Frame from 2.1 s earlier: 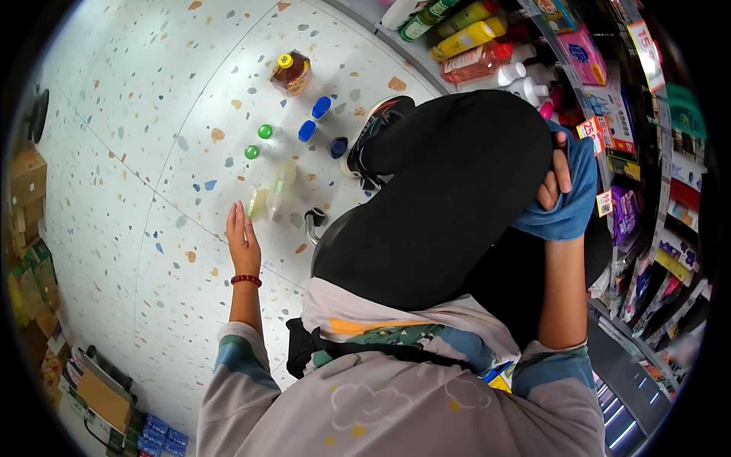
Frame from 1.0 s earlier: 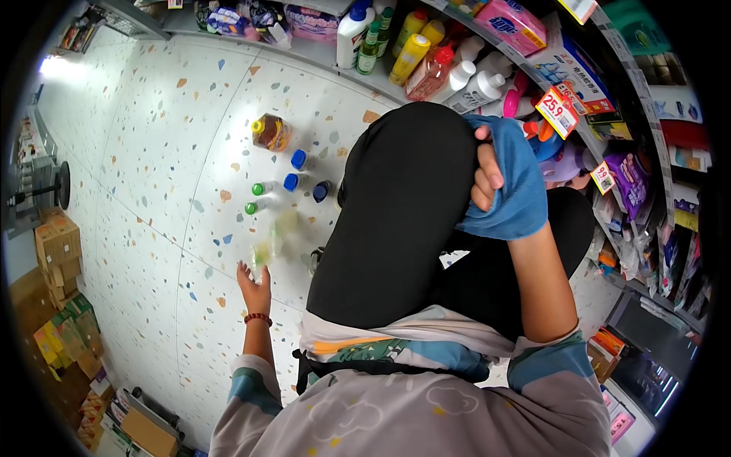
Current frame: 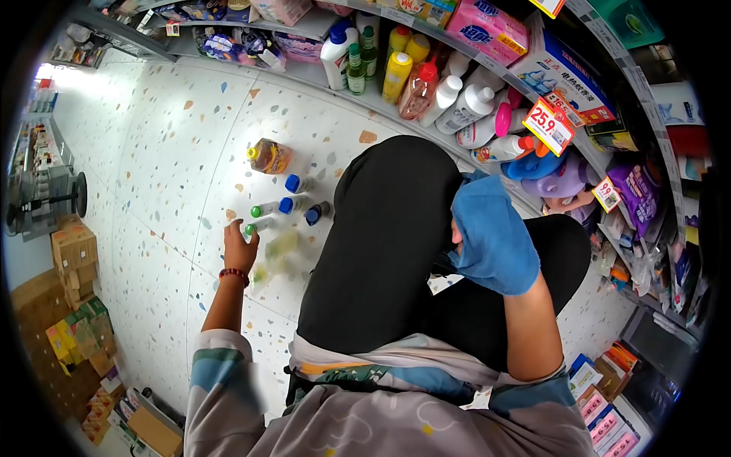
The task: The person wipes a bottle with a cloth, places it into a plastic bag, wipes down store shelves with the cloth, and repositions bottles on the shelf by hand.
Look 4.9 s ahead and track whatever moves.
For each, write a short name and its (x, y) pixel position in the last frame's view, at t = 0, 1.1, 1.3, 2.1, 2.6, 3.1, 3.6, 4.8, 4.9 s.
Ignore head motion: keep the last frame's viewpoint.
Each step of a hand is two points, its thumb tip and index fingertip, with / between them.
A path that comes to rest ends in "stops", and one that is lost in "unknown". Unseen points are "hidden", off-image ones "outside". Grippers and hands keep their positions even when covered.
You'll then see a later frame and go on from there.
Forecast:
blue cloth: (493, 236) (477, 191) (495, 210) (480, 256) hidden outside outside outside outside
left hand: (254, 233)/(240, 220) (257, 199)/(252, 178) (347, 233)/(362, 208) (328, 202)/(401, 140) unknown
right hand: (462, 237)/(461, 228) (461, 170)/(466, 168) (464, 188)/(470, 170) (394, 195)/(423, 61) unknown

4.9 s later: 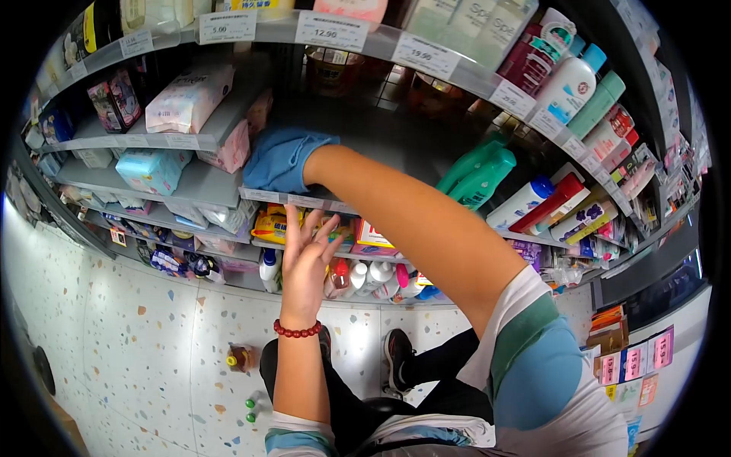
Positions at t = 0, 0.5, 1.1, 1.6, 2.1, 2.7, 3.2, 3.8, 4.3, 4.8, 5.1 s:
blue cloth: (281, 159) (300, 146) (302, 115) (307, 130) (324, 172) (357, 161) (365, 107) (356, 164) (350, 173) (334, 176) (290, 171)
left hand: (319, 240)/(295, 202) (312, 243)/(293, 204) (307, 238)/(292, 202) (299, 238)/(293, 200) (304, 242)/(296, 199) (298, 240)/(296, 200) (296, 234)/(298, 199) (312, 233)/(311, 206) (314, 229)/(310, 207) (332, 226)/(323, 207) (332, 227)/(324, 205)
right hand: (256, 187)/(265, 172) (278, 149)/(283, 141) (279, 110)/(283, 104) (281, 127)/(284, 119) (290, 185)/(302, 178) (323, 175)/(322, 166) (324, 114)/(297, 89) (365, 188)/(369, 176) (342, 199)/(366, 196) (324, 200)/(346, 196) (286, 205)/(293, 197)

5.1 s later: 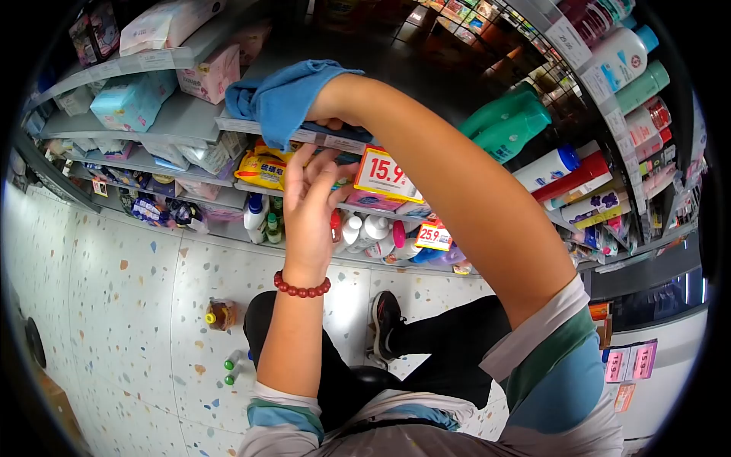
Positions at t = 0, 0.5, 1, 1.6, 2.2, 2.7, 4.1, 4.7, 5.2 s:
blue cloth: (283, 97) (177, 131) (364, 259) (481, 295) (488, 314) (465, 324) (497, 313) (465, 332) (474, 341)
left hand: (329, 166)/(321, 141) (305, 172)/(313, 152) (371, 222)/(376, 187) (437, 285)/(438, 278) (442, 275)/(437, 250) (470, 335)/(469, 323) (474, 327)/(450, 337) (462, 292)/(470, 294) (473, 317)/(475, 319)
right hand: (274, 137)/(284, 129) (177, 164)/(167, 149) (392, 233)/(360, 202) (537, 292)/(515, 263) (527, 299)/(511, 289) (477, 302)/(462, 295) (476, 314)/(476, 293) (446, 326)/(450, 318) (435, 316)/(439, 314)

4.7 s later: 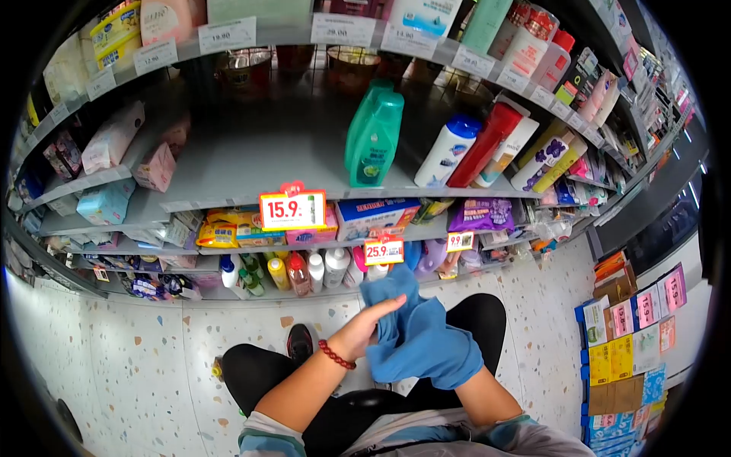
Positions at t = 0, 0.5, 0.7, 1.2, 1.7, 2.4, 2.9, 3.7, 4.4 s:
blue cloth: (417, 335) (435, 341) (444, 331) (454, 327) (447, 326) (378, 246) (300, 198) (248, 197) (296, 192)
left hand: (398, 297)/(416, 296) (415, 318)/(425, 319) (409, 327)/(423, 318) (393, 322)/(424, 312) (412, 340)/(428, 324) (273, 252)/(290, 247) (280, 246)/(300, 237) (251, 238)/(273, 215) (284, 229)/(290, 229)
right hand: (395, 333)/(396, 324) (394, 326)/(398, 323) (408, 317)/(405, 306) (422, 303)/(416, 295) (416, 308)/(418, 298) (331, 228)/(331, 217) (265, 206)/(264, 193) (220, 194)/(220, 180) (260, 173)/(264, 159)

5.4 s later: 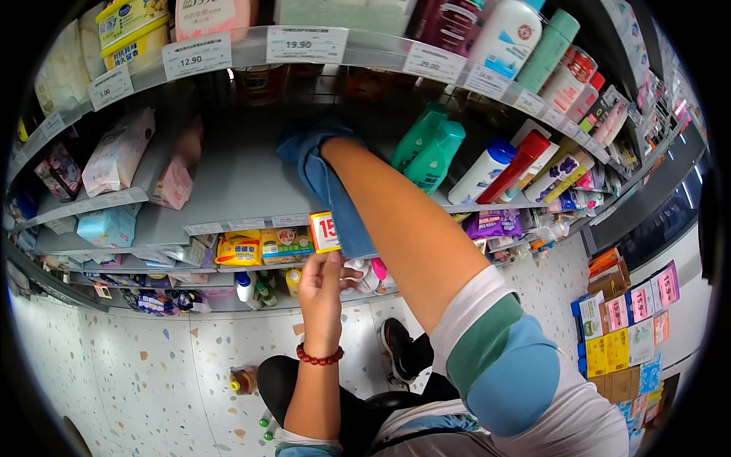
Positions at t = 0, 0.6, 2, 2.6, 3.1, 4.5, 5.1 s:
blue cloth: (318, 171) (309, 170) (243, 190) (238, 163) (381, 415) (383, 402) (389, 399)
green shampoo bottle: (435, 158) (435, 158) (435, 158) (435, 158) (435, 158) (435, 158) (415, 163)
left hand: (332, 255)/(341, 256) (320, 261)/(332, 250) (321, 253)/(325, 244) (324, 249)/(326, 243) (327, 248)/(328, 246) (351, 236)/(361, 249) (390, 128)/(398, 128)
right hand: (283, 136)/(290, 125) (285, 120)/(295, 109) (232, 131)/(235, 114) (259, 74)/(210, 103) (391, 396)/(355, 402) (367, 396)/(370, 406) (366, 395)/(369, 402)

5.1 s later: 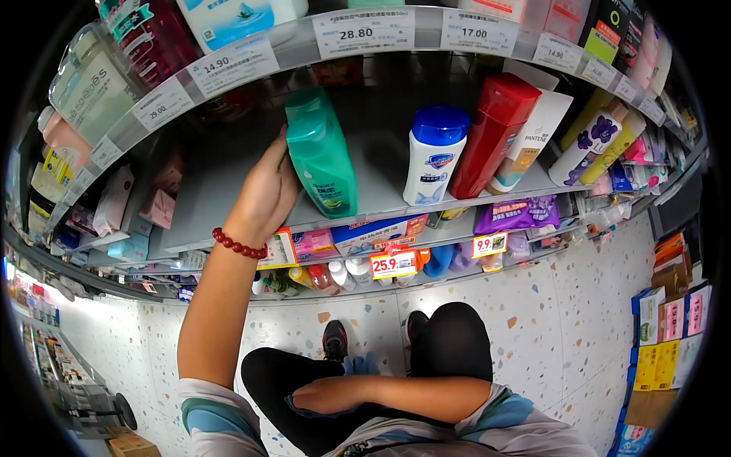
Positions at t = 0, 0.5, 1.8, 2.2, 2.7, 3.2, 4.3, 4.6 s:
blue cloth: (326, 411) (325, 412) (314, 398) (311, 402) (315, 400) stops
green shampoo bottle: (323, 166) (321, 167) (338, 156) stops
left hand: (286, 133)/(314, 124) (298, 131)/(333, 124) (274, 399)/(239, 389) (264, 400)/(237, 391) unknown
right hand: (296, 402)/(307, 408) (298, 403)/(308, 408) (283, 385)/(290, 394) (283, 397)/(292, 399) stops

